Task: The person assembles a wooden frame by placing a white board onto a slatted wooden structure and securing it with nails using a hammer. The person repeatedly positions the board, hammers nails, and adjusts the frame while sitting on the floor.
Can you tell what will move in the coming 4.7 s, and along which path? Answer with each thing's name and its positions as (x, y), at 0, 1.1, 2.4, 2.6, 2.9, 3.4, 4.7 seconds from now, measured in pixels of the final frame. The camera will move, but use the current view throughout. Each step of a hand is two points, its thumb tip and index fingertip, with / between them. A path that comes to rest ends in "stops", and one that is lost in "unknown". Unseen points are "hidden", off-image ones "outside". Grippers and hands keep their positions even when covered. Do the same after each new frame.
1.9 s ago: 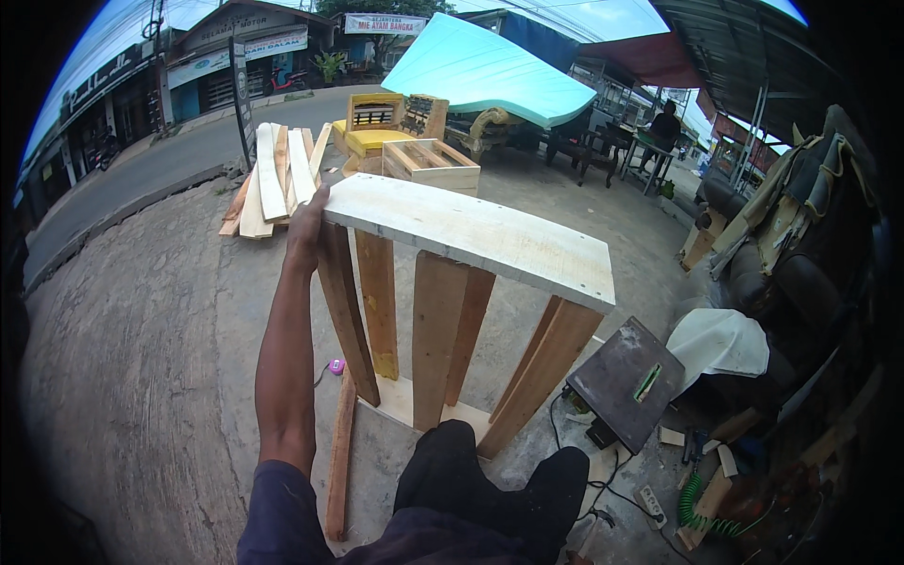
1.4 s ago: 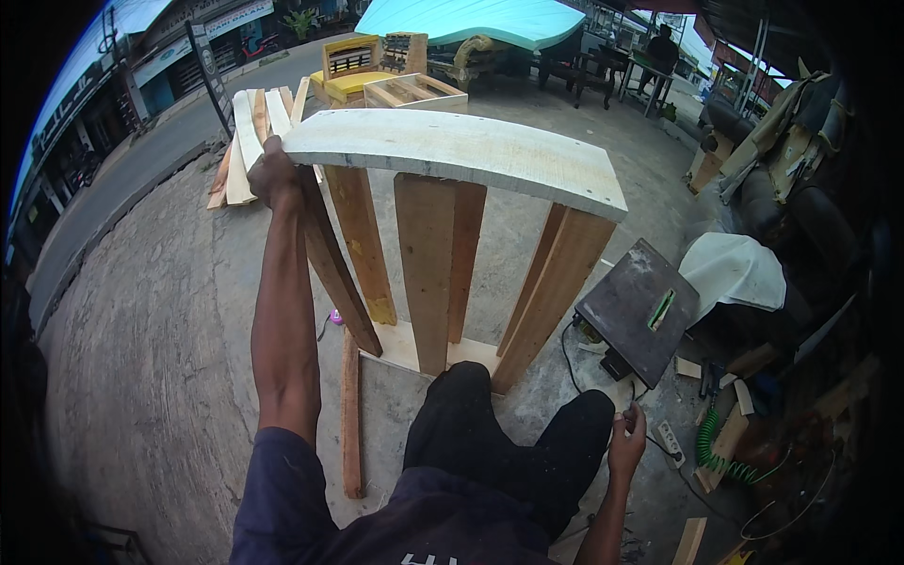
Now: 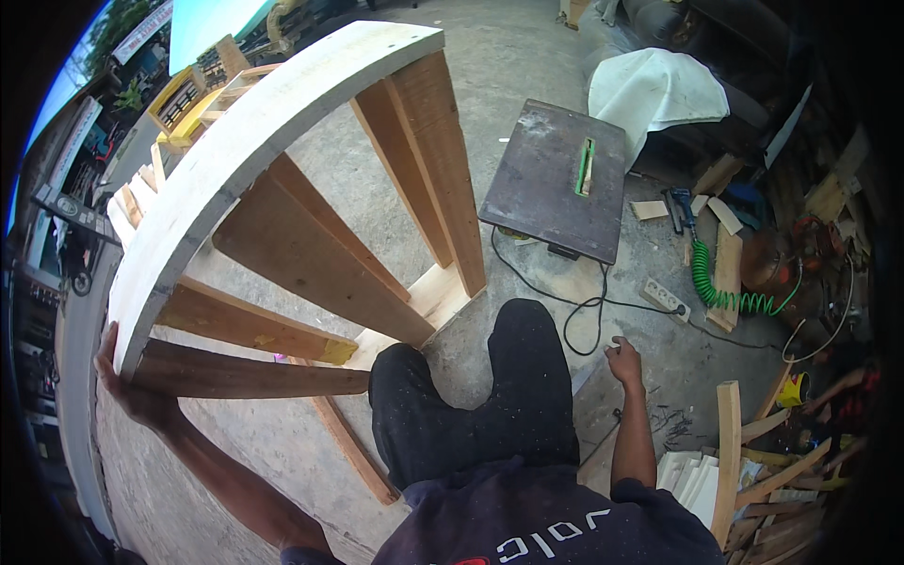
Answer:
slatted wooden frame with white end boards: (318, 240) (286, 260) (234, 300) (233, 302) (216, 317) (200, 337) (222, 321)
claw hammer with wooden handle: (600, 442) (600, 442) hidden hidden (584, 264) hidden (119, 448)
small metal nail: hidden hidden (91, 351) (92, 349) (90, 358) (92, 367) (104, 393)
left hand: (94, 370)/(105, 330) (107, 398)/(112, 362) (119, 326)/(126, 317) (119, 322)/(127, 313) (122, 321)/(128, 311) (129, 334)/(128, 318) (131, 328)/(126, 301)
right hand: (602, 351)/(609, 340) (638, 376)/(639, 374) (585, 393)/(601, 384) (593, 388)/(612, 378) (589, 292)/(604, 272) (178, 301)/(81, 242) (292, 359)/(248, 305)

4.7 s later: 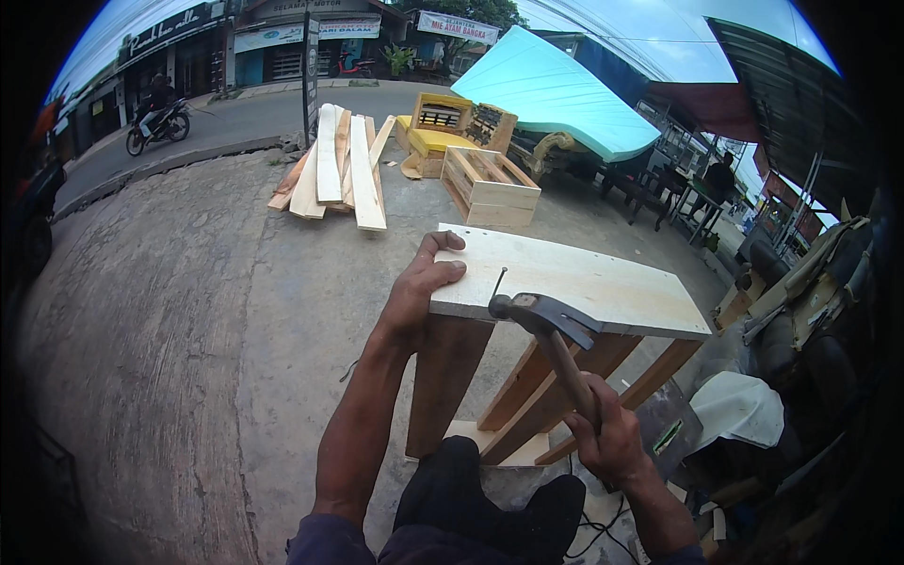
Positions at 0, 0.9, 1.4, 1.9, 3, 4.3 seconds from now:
slatted wooden frame with white end boards: (537, 353) (519, 345) (518, 339) (528, 342) (574, 348) (557, 399)
claw hammer with wooden handle: (562, 362) (759, 294) (576, 316) (631, 440) (651, 503) (613, 527)
left hand: (458, 266)/(459, 243) (460, 274)/(461, 245) (448, 264)/(452, 241) (486, 326)/(457, 295) (632, 315)/(595, 284) (635, 444)/(621, 410)
right hand: (574, 414)/(593, 372) (758, 287)/(728, 288) (615, 374)/(637, 366) (616, 465)/(611, 474) (632, 517)/(627, 518) (610, 525)/(605, 532)

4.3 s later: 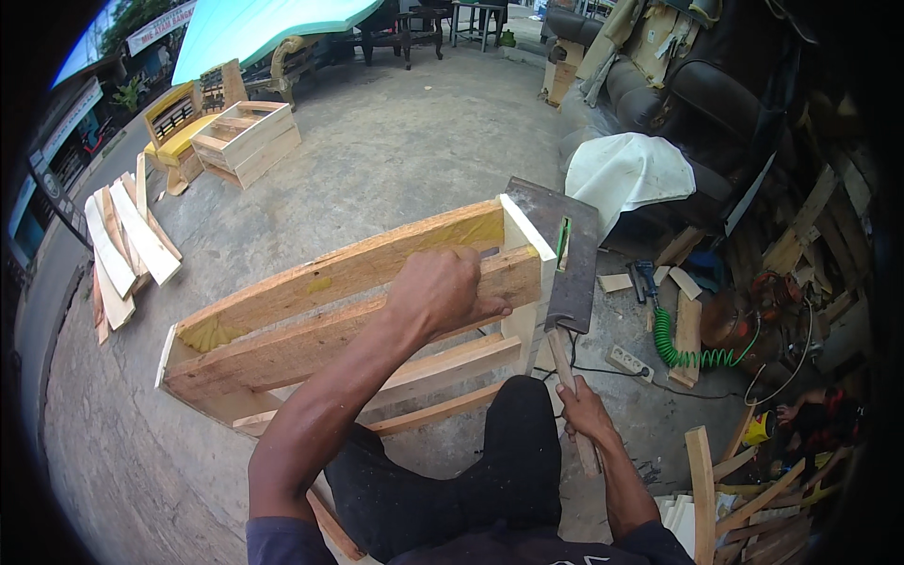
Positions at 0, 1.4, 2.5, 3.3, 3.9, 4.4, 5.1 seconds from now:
slatted wooden frame with white end boards: (367, 332) (391, 391) (380, 390) (377, 408) (380, 409) (386, 406) (395, 406)
claw hammer with wooden handle: (568, 384) (643, 367) (490, 423) (532, 451) (509, 446) (556, 469) (576, 460)
left hand: (506, 312)/(457, 283) (522, 385)/(516, 356) (457, 300)/(421, 325) (480, 359)/(460, 376) (482, 358)/(461, 373) (472, 354)/(450, 370) (466, 350)/(447, 364)
right hand: (561, 386)/(565, 390) (638, 413)/(650, 407) (472, 452)/(466, 441) (514, 461)/(526, 457) (510, 464)/(522, 465) (550, 477)/(545, 487) (510, 433)/(516, 429)

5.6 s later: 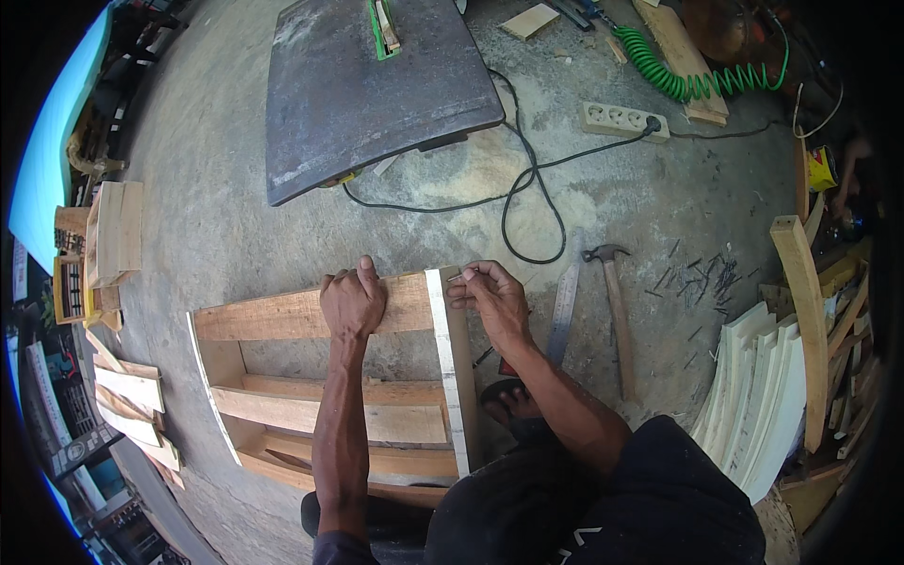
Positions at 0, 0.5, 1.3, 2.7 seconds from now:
left hand: (365, 258)/(368, 285) (369, 255)/(373, 282) (364, 257)/(365, 285) (352, 241)/(355, 281)
right hand: (467, 270)/(460, 270) (462, 270)/(458, 272) (610, 339)/(632, 317) (603, 292)/(581, 292)

